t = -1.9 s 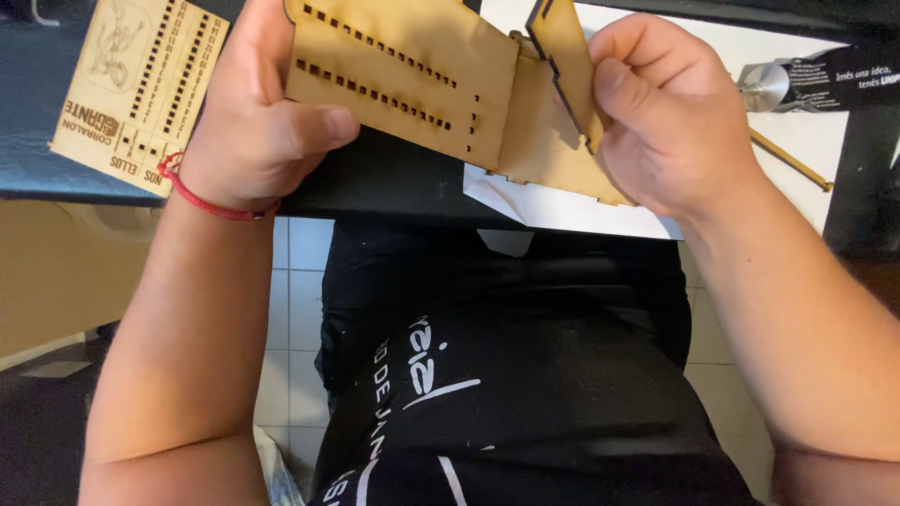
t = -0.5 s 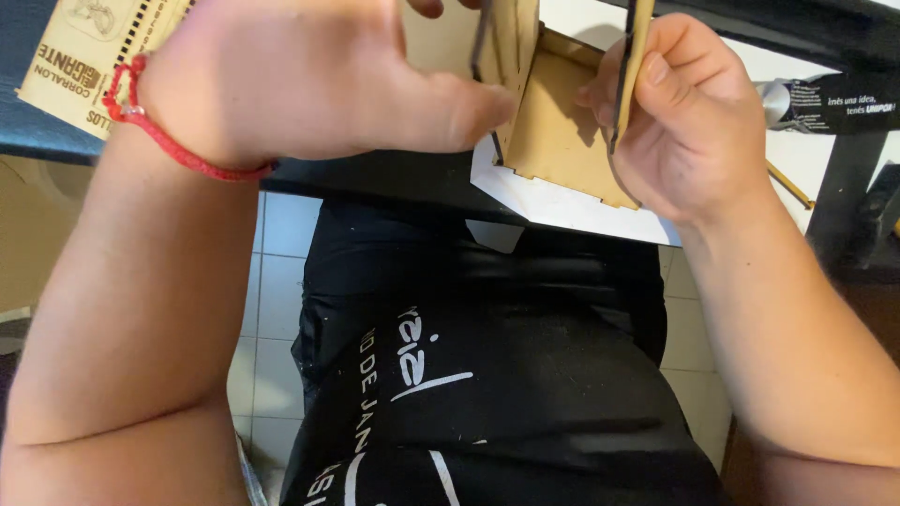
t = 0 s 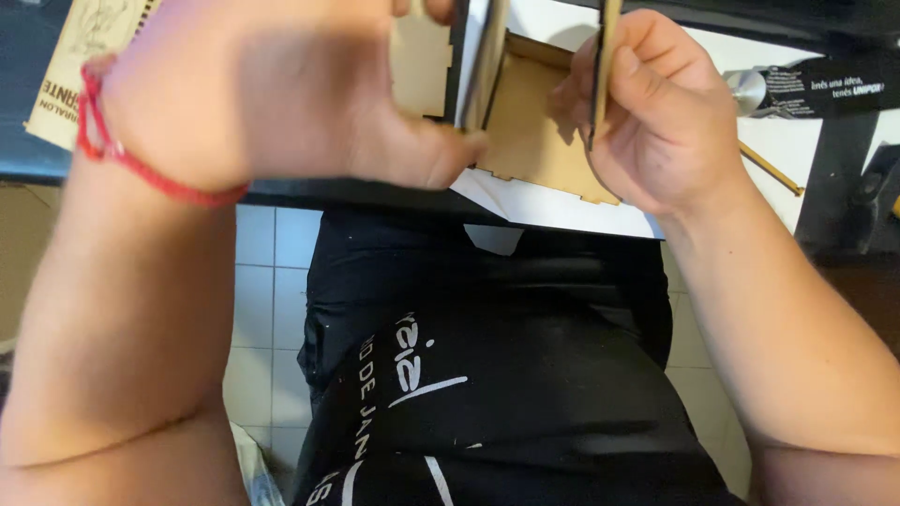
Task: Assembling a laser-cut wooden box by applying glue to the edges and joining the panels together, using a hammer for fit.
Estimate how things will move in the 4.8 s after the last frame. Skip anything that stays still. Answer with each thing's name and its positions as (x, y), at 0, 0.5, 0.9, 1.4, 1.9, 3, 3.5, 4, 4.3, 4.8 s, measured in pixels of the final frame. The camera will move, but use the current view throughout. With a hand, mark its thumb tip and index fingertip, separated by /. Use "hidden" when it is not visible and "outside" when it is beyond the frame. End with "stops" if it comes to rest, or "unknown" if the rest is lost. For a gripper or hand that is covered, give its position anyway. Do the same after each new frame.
perforated wooden lid panel: (477, 66) (493, 62) (503, 68) (532, 64) (472, 59) (425, 62) (422, 63) (420, 69) (420, 74) (432, 75)
narrow wooden side panel with hinge loop: (602, 63) (588, 63) (596, 61) (604, 55) (621, 55) (541, 65) (540, 59) (553, 162) (552, 198) (556, 196)
right hand: (619, 64)/(603, 64) (613, 65)/(597, 66) (623, 65)/(601, 65) (629, 60)/(603, 69) (638, 59)/(619, 69) (573, 83)/(577, 75) (573, 72)/(576, 67) (601, 168)/(599, 171) (579, 201)/(585, 208) (585, 197)/(585, 206)

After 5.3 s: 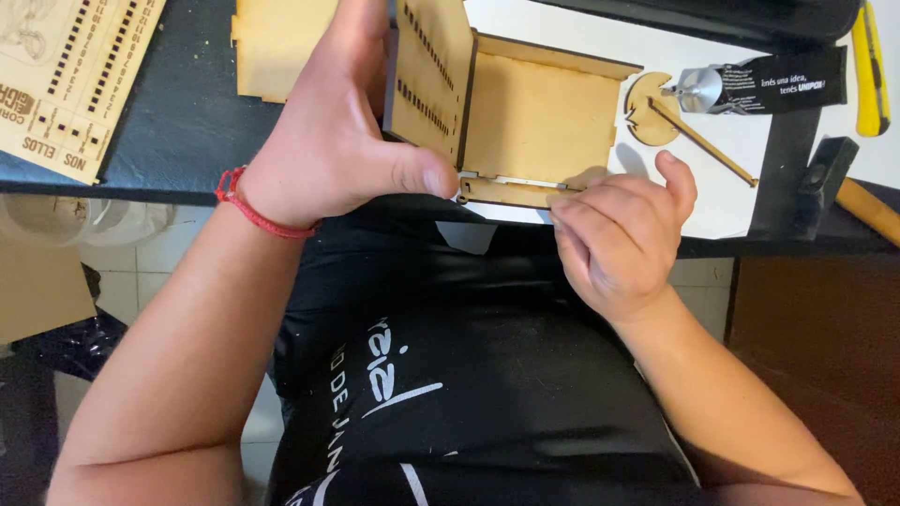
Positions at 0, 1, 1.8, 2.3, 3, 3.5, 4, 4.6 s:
perforated wooden lid panel: (429, 82) (430, 64) (431, 77) (432, 92) outside outside outside outside
narrow wooden side panel with hinge loop: (532, 197) (528, 191) (533, 179) (533, 177) (587, 135) (566, 147) (573, 139) (606, 121)
wooden box base with attached walls: (541, 115) (541, 115) (546, 111) (542, 113) (578, 105) (549, 162) (552, 158) (582, 141)
left hand: (447, 185)/outside (444, 197)/outside (467, 177)/(483, 11) (465, 179)/outside (502, 141)/outside (486, 157)/(469, 11) (498, 147)/(492, 46) (588, 139)/(610, 153)
right hand: (558, 199)/(559, 209) (551, 192)/(549, 201) (554, 170)/(555, 186) (554, 165)/(549, 181) (635, 147)/(694, 120) (609, 165)/(652, 153) (632, 152)/(657, 147) (620, 154)/(658, 134)

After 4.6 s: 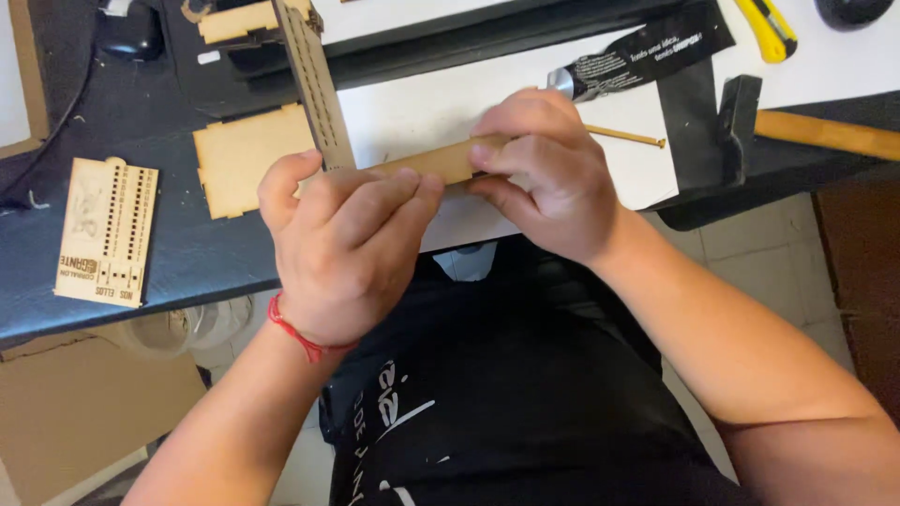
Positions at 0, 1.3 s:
perforated wooden lid panel: (315, 84) (285, 128)
narrow wooden side panel with hinge loop: (429, 166) (399, 189)
wooden box base with attached walls: (433, 181) (404, 205)
left hand: (412, 185)/(437, 188) (387, 219)/(320, 182)
right hand: (465, 181)/(478, 160) (826, 183)/(843, 122)

